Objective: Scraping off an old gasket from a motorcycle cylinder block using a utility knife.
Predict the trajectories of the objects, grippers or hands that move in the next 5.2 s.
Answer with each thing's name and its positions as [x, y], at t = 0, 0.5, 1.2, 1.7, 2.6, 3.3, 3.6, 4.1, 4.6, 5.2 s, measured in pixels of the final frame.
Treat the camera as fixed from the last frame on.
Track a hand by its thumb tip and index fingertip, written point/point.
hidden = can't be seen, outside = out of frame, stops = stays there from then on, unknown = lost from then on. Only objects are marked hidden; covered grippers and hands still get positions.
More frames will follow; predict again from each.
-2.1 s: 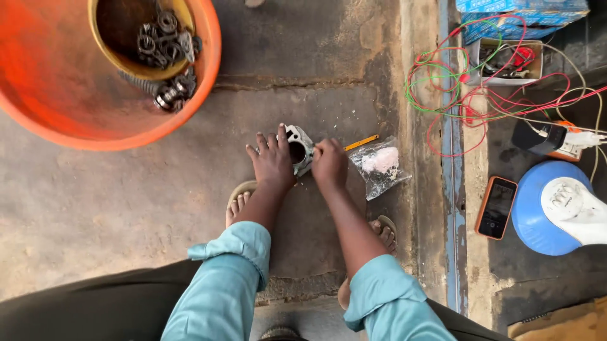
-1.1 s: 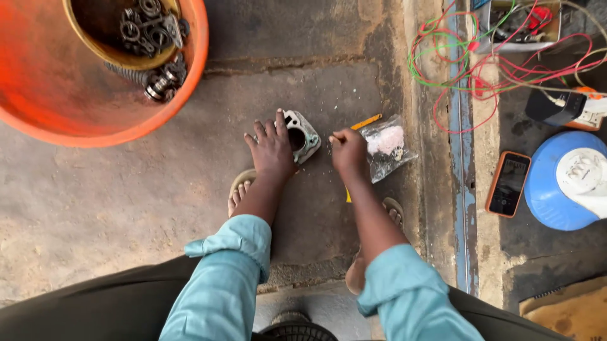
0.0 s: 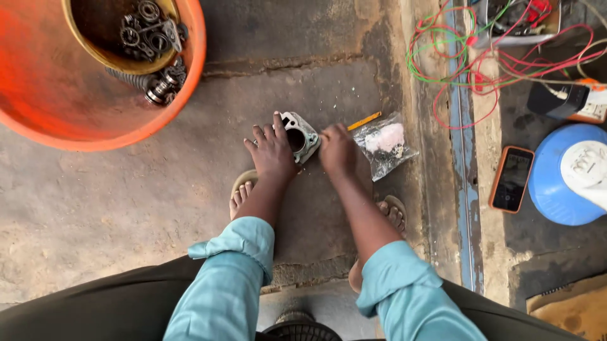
left hand: [300, 169]/[273, 113] [300, 169]/[272, 113] [313, 177]/[270, 122] [314, 172]/[270, 124] [312, 172]/[271, 121] [310, 170]/[270, 121] [312, 172]/[272, 122] [312, 173]/[270, 122] [311, 172]/[269, 122] [307, 171]/[268, 120]
right hand: [322, 135]/[325, 134] [335, 133]/[336, 131] [320, 136]/[323, 132] [317, 145]/[321, 145] [321, 136]/[322, 132] [313, 149]/[314, 144] [317, 136]/[318, 133] [316, 140]/[317, 135] [314, 139]/[316, 137] [311, 152]/[312, 148]

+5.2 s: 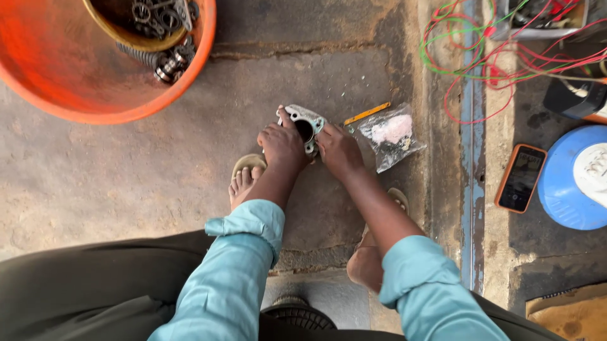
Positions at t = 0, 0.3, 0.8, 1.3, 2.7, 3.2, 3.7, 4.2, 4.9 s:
yellow utility knife: [358, 146] [361, 141] [363, 133] hidden hidden hidden [356, 155] hidden hidden
right hand: [317, 142]/[319, 138] [321, 122]/[323, 120] [323, 119]/[323, 116] [324, 136]/[324, 131] [321, 134]/[322, 129] [321, 129]/[322, 124] [325, 124]/[328, 123] [341, 125]/[345, 122] [324, 133]/[327, 130]

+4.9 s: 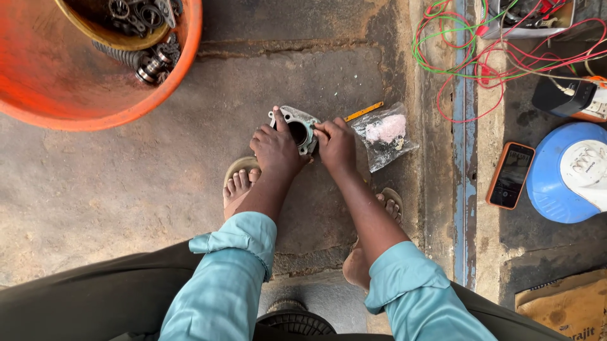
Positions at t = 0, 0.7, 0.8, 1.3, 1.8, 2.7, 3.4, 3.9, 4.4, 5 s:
silver motorcycle cylinder block: [296, 132] [297, 131] [296, 131] [296, 130] [297, 129] [298, 131] [299, 131] [298, 129] [371, 149] [287, 136]
yellow utility knife: hidden [358, 151] [359, 148] [355, 157] [351, 161] hidden hidden hidden [418, 200] [327, 181]
left hand: [310, 159]/[271, 108] [287, 165]/[297, 101] [288, 166]/[296, 101] [286, 163]/[296, 99] [291, 163]/[293, 98] [292, 163]/[294, 98] [298, 165]/[289, 100] [306, 164]/[279, 100] [364, 186]/[350, 130] [285, 163]/[267, 108]
right hand: [316, 130]/[318, 127] [316, 133]/[314, 126] [315, 130]/[313, 124] [314, 134]/[312, 128] [317, 131]/[317, 125] [315, 144]/[315, 139] [315, 142]/[318, 139] [314, 141]/[317, 136] [395, 157]/[398, 158] [305, 147]/[306, 140]

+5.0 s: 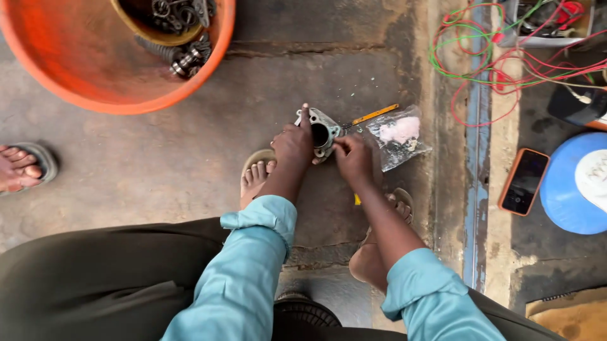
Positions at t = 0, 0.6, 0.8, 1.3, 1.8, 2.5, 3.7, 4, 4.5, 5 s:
yellow utility knife: [353, 180] [356, 182] [361, 179] [372, 173] hidden hidden [386, 161] stops
left hand: [314, 159]/[303, 105] [314, 155]/[308, 104] [317, 161]/[310, 104] stops
right hand: [335, 145]/[336, 139] [339, 143]/[342, 137] [342, 138]/[346, 135] [342, 143]/[346, 141] [341, 149]/[345, 145] [347, 139]/[350, 136] [344, 134]/[345, 130] stops

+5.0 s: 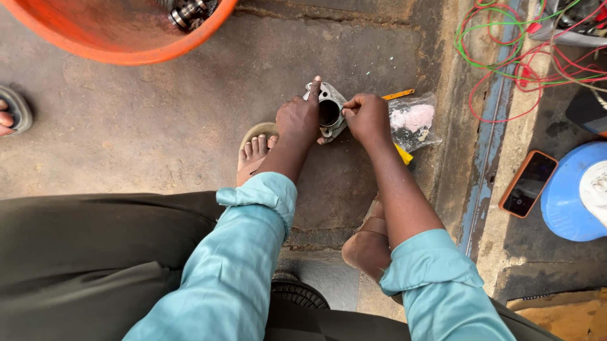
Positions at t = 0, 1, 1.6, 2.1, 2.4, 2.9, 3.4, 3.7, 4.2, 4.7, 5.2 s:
yellow utility knife: [388, 143] [384, 143] [383, 149] [364, 162] hidden hidden hidden hidden hidden [363, 164] [389, 163]
left hand: [318, 140]/[315, 78] [320, 139]/[314, 75] [321, 137]/[315, 73] [319, 134]/[317, 75] [319, 134]/[315, 75] [317, 130]/[316, 75] [313, 120]/[315, 75] [311, 122]/[315, 81] [317, 138]/[315, 81] [316, 136]/[315, 80] [319, 147]/[318, 84]
right hand: [343, 113]/[345, 110] [343, 116]/[346, 114] [344, 119]/[348, 116] [344, 123]/[347, 122] [345, 121]/[349, 121] [343, 124]/[347, 124] [345, 122]/[347, 123] [342, 127]/[346, 125] [339, 129]/[343, 127] [335, 133]/[338, 131] [466, 150]/[501, 155]

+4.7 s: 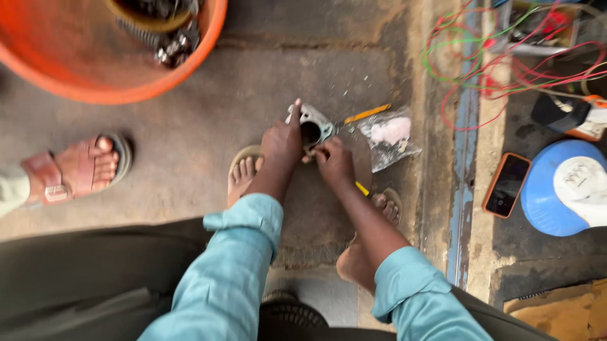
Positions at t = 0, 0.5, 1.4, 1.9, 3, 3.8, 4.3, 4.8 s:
yellow utility knife: [348, 177] [373, 174] [373, 174] [373, 174] [373, 174] [363, 176] [350, 180] hidden
left hand: [302, 152]/[297, 100] [306, 163]/[300, 104] [305, 164]/[298, 103] [305, 163]/[299, 104] [302, 165]/[296, 105] [301, 162]/[295, 105] [301, 162]/[295, 106] [310, 160]/[280, 109]
right hand: [320, 148]/[322, 147] [447, 157]/[481, 159] [478, 200]/[529, 219] [473, 197]/[538, 225] [396, 147]/[403, 139] [340, 138]/[337, 131] [332, 143]/[333, 122] [326, 143]/[329, 133]

